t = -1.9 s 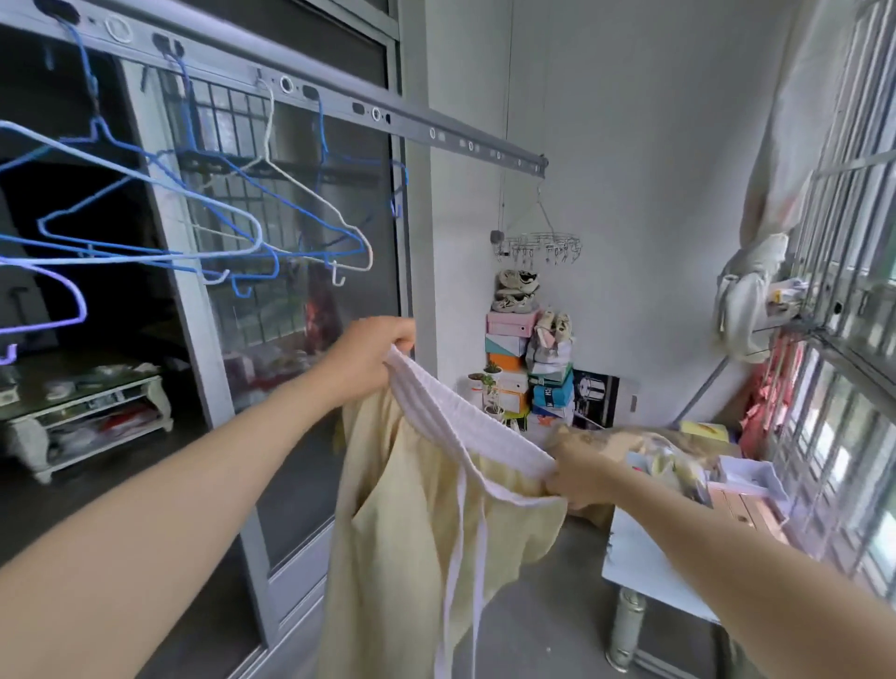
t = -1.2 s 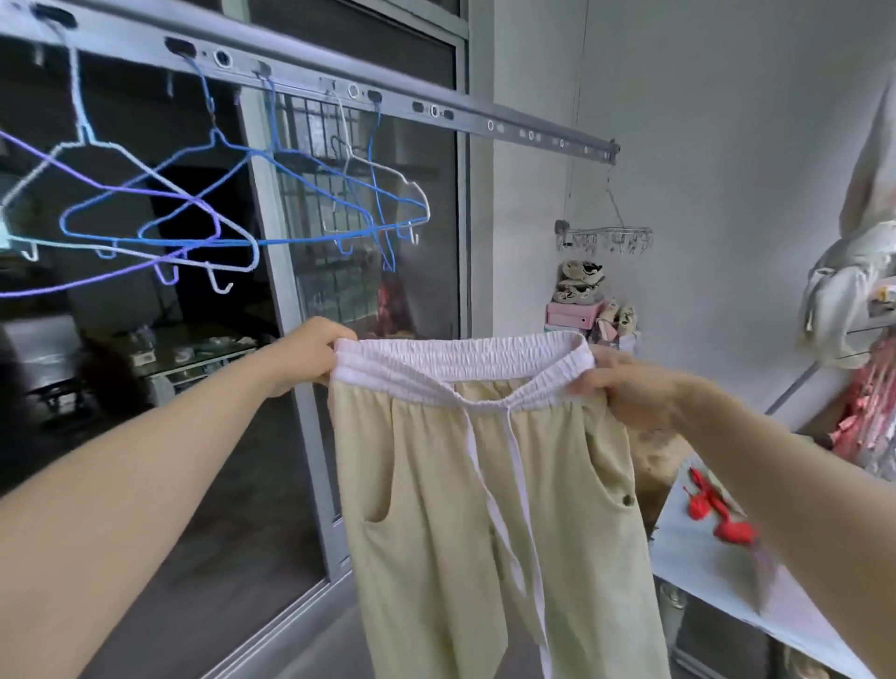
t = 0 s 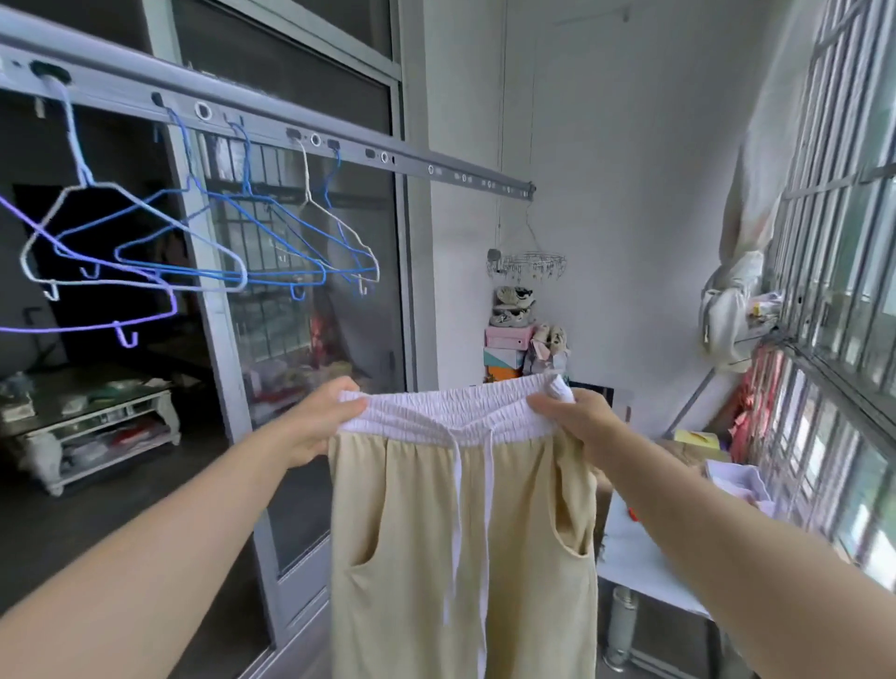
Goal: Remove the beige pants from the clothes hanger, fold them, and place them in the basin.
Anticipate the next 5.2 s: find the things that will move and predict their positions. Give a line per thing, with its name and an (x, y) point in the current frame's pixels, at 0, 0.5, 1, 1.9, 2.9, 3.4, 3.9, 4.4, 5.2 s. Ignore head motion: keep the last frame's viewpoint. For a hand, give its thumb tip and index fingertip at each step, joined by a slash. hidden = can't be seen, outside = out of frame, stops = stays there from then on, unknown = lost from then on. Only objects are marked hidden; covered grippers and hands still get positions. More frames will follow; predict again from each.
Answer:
beige pants: (465, 546) (442, 573) (448, 589) (456, 578) (452, 541) (454, 476) (481, 493) (495, 521) (484, 570)
left hand: (364, 400)/(355, 405) (336, 424)/(335, 428) (360, 447)/(368, 443) (432, 393)/(437, 398) (419, 371)/(433, 357) (367, 282)/(394, 294) (432, 423)/(437, 418) (458, 433)/(470, 436) (405, 464)/(422, 454)
right hand: (523, 402)/(539, 415) (512, 431)/(522, 451) (510, 433)/(512, 448) (461, 429)/(469, 444) (469, 440)/(461, 438) (461, 321)/(457, 324) (496, 336)/(483, 356) (534, 417)/(507, 447) (501, 480)/(502, 445)

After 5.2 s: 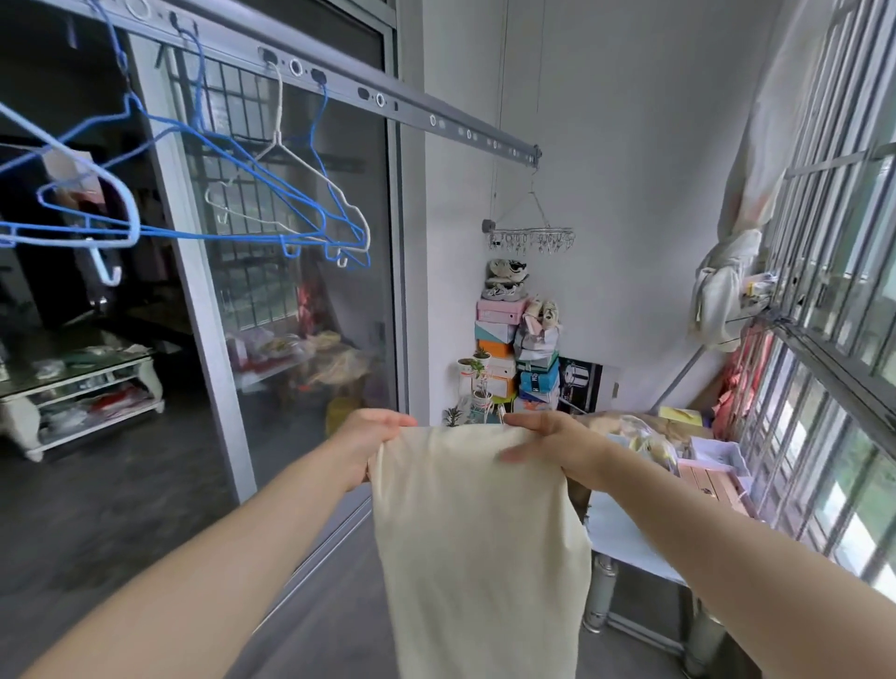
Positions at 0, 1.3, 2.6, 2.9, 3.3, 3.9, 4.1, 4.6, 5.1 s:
beige pants: (480, 546) (470, 539) (487, 591) (483, 627) (500, 653) (470, 630) (465, 638) (484, 670) outside
left hand: (399, 438)/(417, 428) (443, 415)/(452, 411) (417, 486)/(414, 439) (438, 569)/(443, 497) (418, 579)/(423, 571) (414, 541)/(420, 539) (407, 545)/(415, 537) (393, 559)/(390, 562) (412, 565)/(423, 586)
right hand: (499, 456)/(500, 420) (537, 546)/(517, 511) (537, 487)/(545, 461) (539, 516)/(518, 515) (527, 522)/(514, 547) (544, 611)/(529, 552) (529, 585)/(516, 549) (534, 547)/(510, 569) (518, 568)/(513, 581)

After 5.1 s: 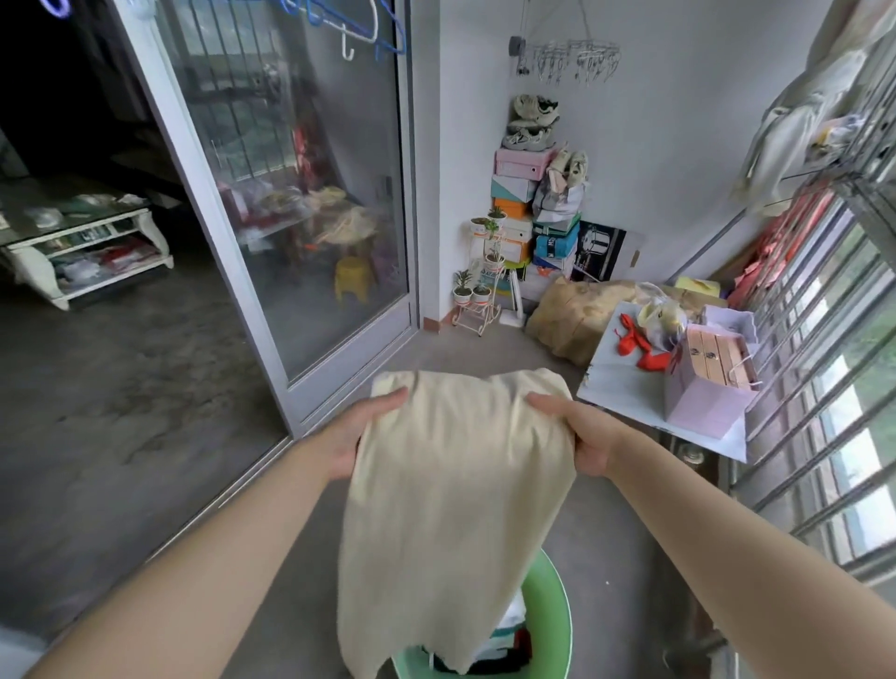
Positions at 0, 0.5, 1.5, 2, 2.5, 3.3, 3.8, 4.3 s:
beige pants: (448, 511) (438, 483) (458, 491) (458, 490) (448, 463) (440, 494) (426, 487) (447, 476)
left hand: (417, 392)/(427, 410) (403, 424)/(417, 391) (424, 468)/(422, 399) (428, 453)/(431, 380) (420, 408)/(414, 388) (430, 393)/(425, 392) (411, 379)/(411, 375) (348, 336)/(381, 366)
right hand: (521, 399)/(514, 412) (524, 489)/(504, 398) (514, 438)/(504, 385) (532, 395)/(511, 386) (547, 464)/(519, 387) (501, 467)/(493, 439) (497, 445)/(484, 446) (541, 375)/(513, 389)

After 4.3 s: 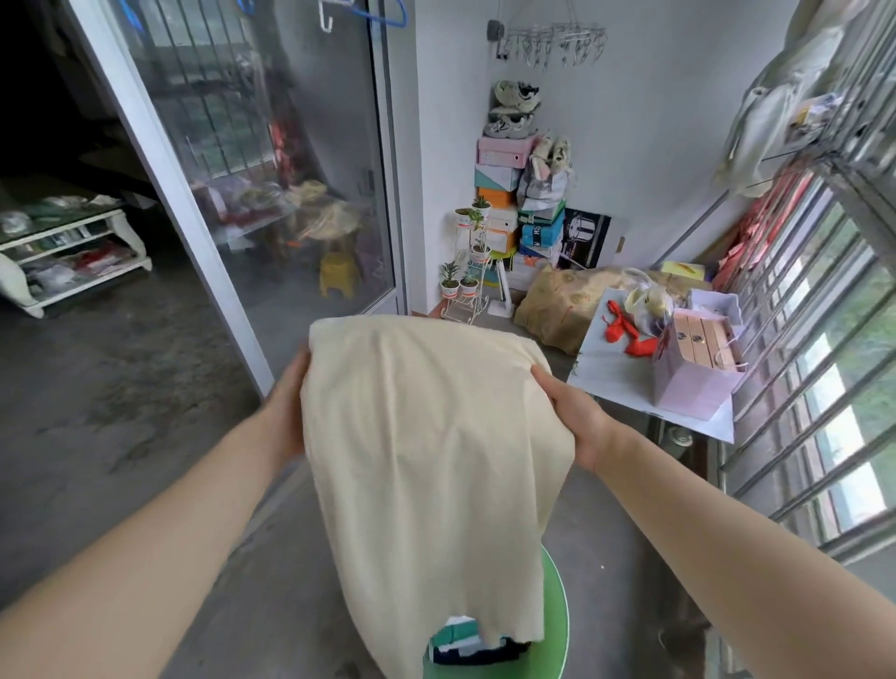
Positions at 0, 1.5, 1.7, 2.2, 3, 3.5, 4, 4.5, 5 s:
beige pants: (437, 476) (455, 470) (444, 490) (460, 505) (435, 556) (416, 548) (472, 545) (493, 583) (466, 536)
left hand: (329, 337)/(364, 366) (392, 447)/(403, 395) (357, 458)/(404, 416) (373, 420)/(383, 397) (376, 505)/(389, 495) (374, 505)/(387, 490) (406, 526)/(424, 520) (432, 581)/(455, 568) (423, 579)/(448, 555)
right hand: (530, 369)/(502, 384) (499, 467)/(509, 377) (522, 473)/(504, 413) (547, 441)/(534, 441) (512, 530)/(481, 489) (476, 561)/(486, 523) (544, 521)/(523, 511) (550, 577)/(525, 555) (522, 573)/(506, 544)

